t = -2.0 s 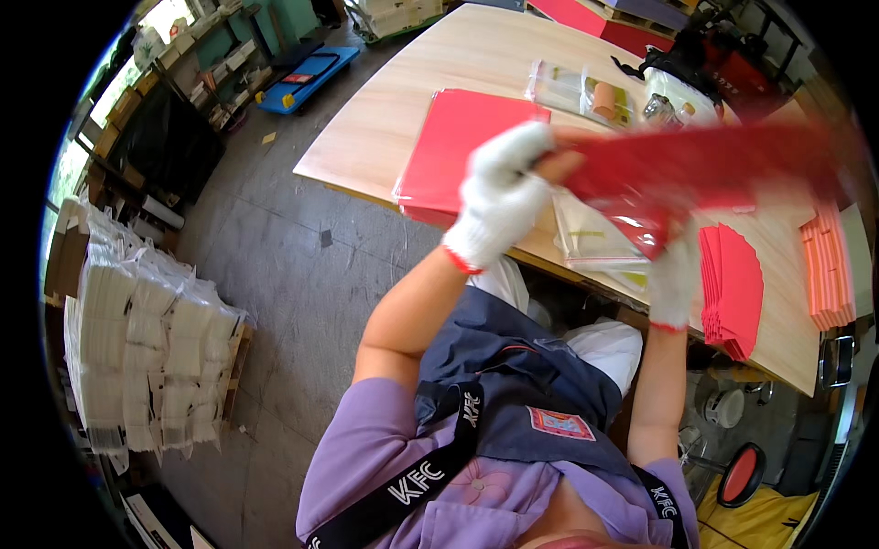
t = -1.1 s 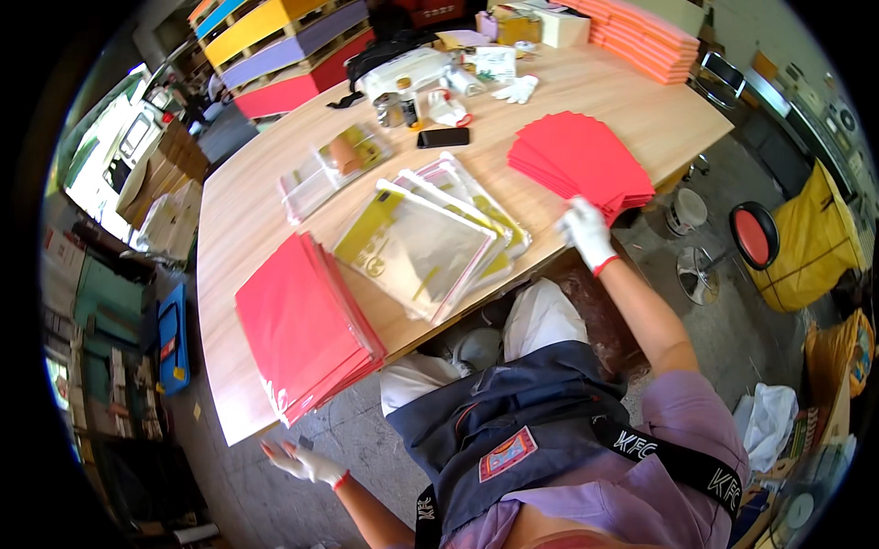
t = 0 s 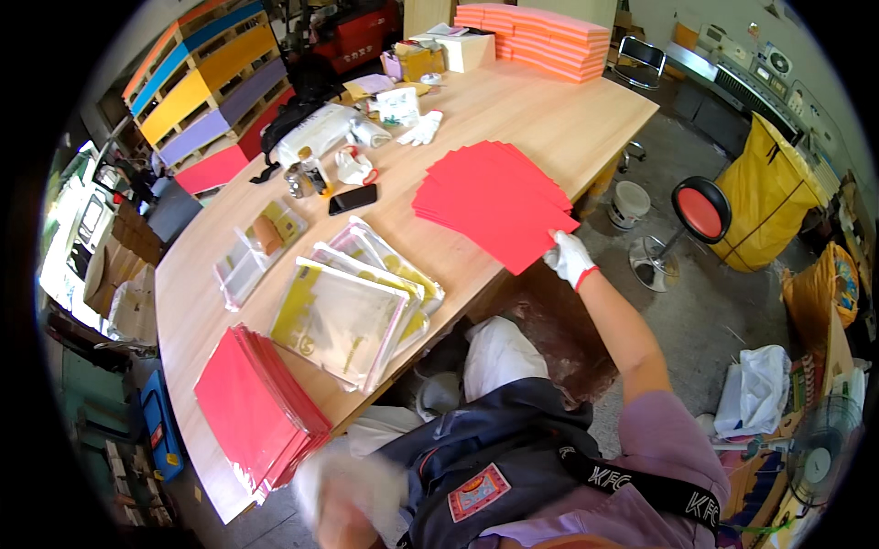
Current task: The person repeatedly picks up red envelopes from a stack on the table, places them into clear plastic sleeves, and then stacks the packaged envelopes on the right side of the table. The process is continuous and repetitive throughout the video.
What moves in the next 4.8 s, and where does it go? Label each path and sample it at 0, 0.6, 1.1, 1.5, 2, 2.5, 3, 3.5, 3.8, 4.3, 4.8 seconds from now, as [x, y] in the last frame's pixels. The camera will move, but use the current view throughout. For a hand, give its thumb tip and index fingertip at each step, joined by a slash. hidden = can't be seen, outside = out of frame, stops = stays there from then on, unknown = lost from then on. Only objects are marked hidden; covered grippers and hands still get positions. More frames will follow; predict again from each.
red envelope: [508, 217] [472, 356] [446, 331] [446, 333] [443, 352] [375, 321] [375, 319] [382, 326] [374, 329] [368, 357] [252, 403]
clear plastic sleeve: [338, 323] [342, 320] [332, 322] [332, 322] [344, 321] [376, 324] [377, 323] [384, 329] [375, 332] [368, 357] [252, 403]
left hand: [329, 495]/[340, 466] [361, 371]/[355, 359] [351, 371]/[348, 359] [349, 365]/[348, 349] [412, 337]/[404, 334] [428, 381]/[437, 375] [394, 402]/[403, 402] [391, 416]/[388, 411] [399, 412]/[394, 406] [364, 423]/[353, 409] [255, 484]/[242, 474]
right hand: [551, 230]/[546, 231] [530, 300]/[517, 306] [513, 309]/[502, 306] [516, 316]/[502, 311] [512, 346]/[501, 347] [440, 368]/[428, 372] [406, 399]/[407, 392] [575, 326]/[576, 322] [477, 349]/[463, 328] [443, 352]/[447, 360] [295, 415]/[313, 421]

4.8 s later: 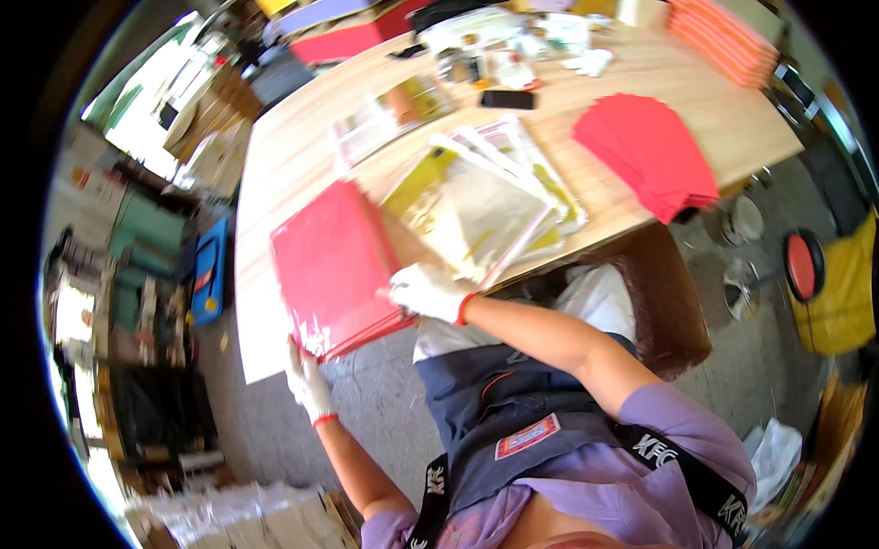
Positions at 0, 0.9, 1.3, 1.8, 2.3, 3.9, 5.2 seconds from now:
red envelope: hidden [655, 139] [626, 161] [569, 255] [557, 269] [494, 233] [334, 263]
clear plastic sleeve: [467, 210] [467, 210] [459, 209] [459, 208] [464, 212] [495, 236] [334, 263]
left hand: [298, 354]/[286, 339] [481, 297]/[477, 278] [470, 266]/[467, 250] [460, 262]/[467, 249] [484, 266]/[449, 254] [473, 330]/[468, 323] [301, 349]/[286, 337]
right hand: [384, 291]/[399, 303] [690, 173]/[681, 173] [689, 192]/[684, 184] [644, 276]/[631, 265] [624, 304]/[612, 293] [682, 345]/[685, 339] [390, 288]/[410, 300]

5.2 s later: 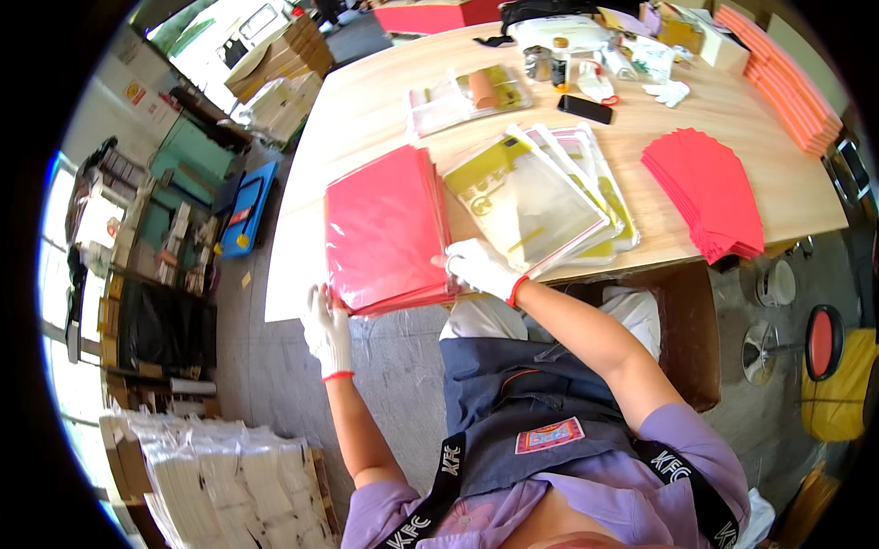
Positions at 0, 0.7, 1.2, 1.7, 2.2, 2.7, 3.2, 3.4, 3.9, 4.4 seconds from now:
red envelope: hidden [723, 194] [716, 182] [643, 271] [610, 273] [611, 270] [606, 278] [578, 264] [556, 223] [556, 223]
clear plastic sleeve: [522, 203] [522, 203] [522, 203] [514, 198] [516, 195] [523, 198] [529, 208] [544, 229] [556, 226] [556, 226]
left hand: [331, 301]/[319, 287] [444, 339]/[441, 324] [533, 275]/[533, 261] [538, 261]/[530, 246] [501, 249]/[508, 237] [516, 249]/[529, 235] [551, 265]/[558, 259] [559, 307]/[564, 301] [507, 346]/[514, 339] [507, 303]/[520, 299]
right hand: [438, 261]/[455, 277] [742, 252]/[749, 248] [740, 209]/[737, 208] [721, 282]/[711, 272] [675, 306]/[667, 294] [667, 306]/[660, 295] [659, 325]/[649, 313] [620, 315]/[611, 305] [791, 291]/[777, 288] [465, 426]/[453, 410]

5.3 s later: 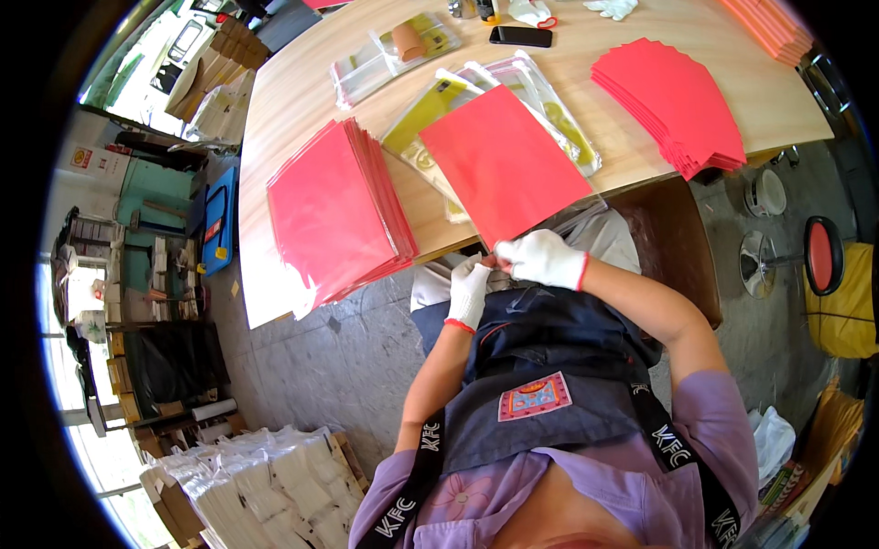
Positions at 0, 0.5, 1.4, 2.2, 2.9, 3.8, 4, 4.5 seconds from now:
red envelope: [503, 165] [497, 173] [429, 201] [323, 217] stops
red envelope: hidden hidden hidden hidden [694, 93] [569, 209] [579, 211] [565, 186]
clear plastic sleeve: [504, 169] [498, 176] [429, 201] [323, 217] stops
left hand: [489, 257]/[497, 261] [472, 273]/[468, 265] [399, 288]/[385, 257] [395, 320]/[389, 308] [490, 207]/[493, 193] [458, 196]/[458, 187] [469, 203]/[465, 196] [460, 198]/[460, 186]
right hand: [509, 266]/[512, 259] [653, 270]/[659, 264] [521, 241]/[513, 244] [691, 159]/[686, 155] [717, 126]/[715, 126] [642, 245]/[634, 239] [661, 231]/[648, 226] [646, 214]/[639, 216]

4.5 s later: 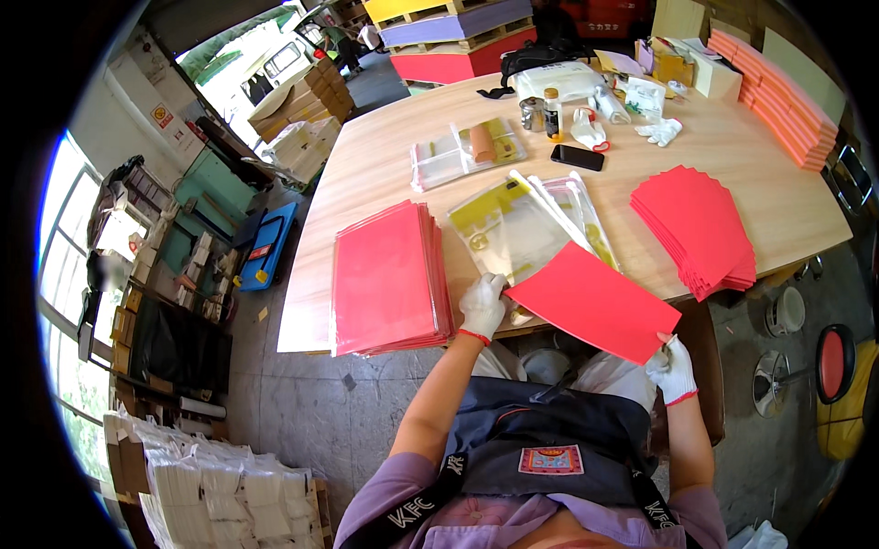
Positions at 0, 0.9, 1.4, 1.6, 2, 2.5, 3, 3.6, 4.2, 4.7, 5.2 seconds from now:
red envelope: [593, 301] [586, 314] [573, 320] [572, 310] [579, 310] [579, 310] [568, 315] [543, 271] [542, 272] [541, 273] [529, 293]
clear plastic sleeve: [514, 236] [512, 241] [513, 249] [505, 236] [507, 234] [509, 247] [528, 264] [543, 274] [542, 276] [541, 277] [529, 293]
left hand: [502, 295]/[505, 284] [524, 298]/[535, 288] [500, 302]/[512, 293] [475, 294]/[492, 285] [487, 287]/[498, 288] [505, 312]/[509, 311] [539, 336]/[545, 328] [519, 350]/[524, 349] [511, 351]/[518, 354] [511, 360]/[515, 349] [491, 355]/[486, 350]
right hand: [660, 332]/[654, 334] [646, 355]/[638, 345] [631, 353]/[626, 340] [632, 343]/[624, 336] [638, 345]/[629, 340] [639, 341]/[630, 338] [610, 362]/[604, 355] [566, 350]/[558, 349] [547, 352]/[547, 349] [657, 361]/[662, 358] [600, 322]/[603, 334]

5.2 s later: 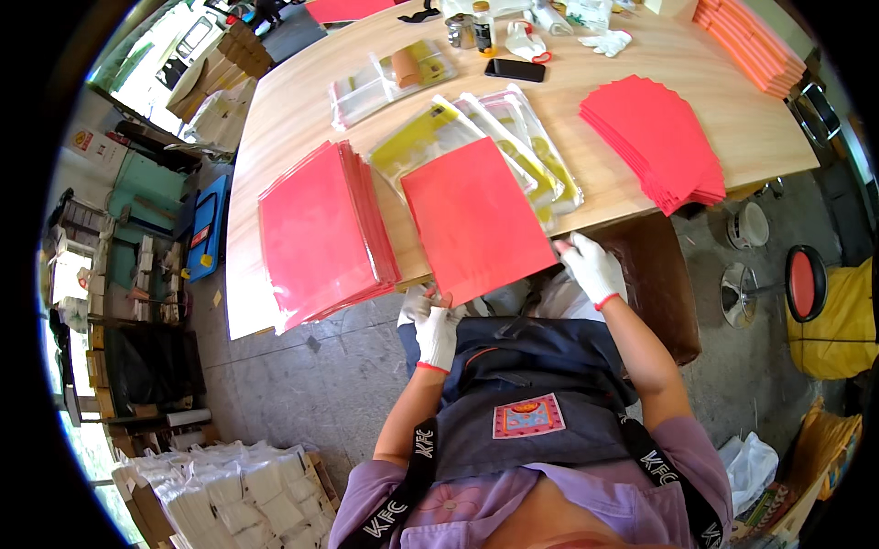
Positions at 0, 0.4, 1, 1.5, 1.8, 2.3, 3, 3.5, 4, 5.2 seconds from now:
red envelope: [477, 220] [391, 225] [314, 231] stops
red envelope: hidden hidden hidden [677, 138] [662, 124] [579, 194] [550, 233] [550, 249] [513, 244] [475, 197]
clear plastic sleeve: [477, 220] [391, 225] [314, 231] stops
clear plastic sleeve: hidden hidden [446, 174] [446, 174] [446, 174] [435, 167] [446, 166] [457, 167] [474, 202] [476, 201]
left hand: [445, 294]/[439, 289] [355, 313]/[348, 291] [321, 358]/[316, 347] [415, 314]/[417, 306] [435, 288]/[437, 278] [441, 228]/[442, 212] [426, 224]/[441, 206] [459, 244]/[427, 220] [519, 284]/[531, 274] [460, 289]/[469, 290]
right hand: [559, 243]/[564, 256] [486, 274]/[481, 284] [594, 206]/[587, 202] [685, 183]/[689, 193] [709, 156]/[697, 161] [662, 216]/[648, 200] [613, 275]/[604, 257] [602, 303]/[588, 302] [552, 301]/[545, 296] [482, 289]/[484, 281]

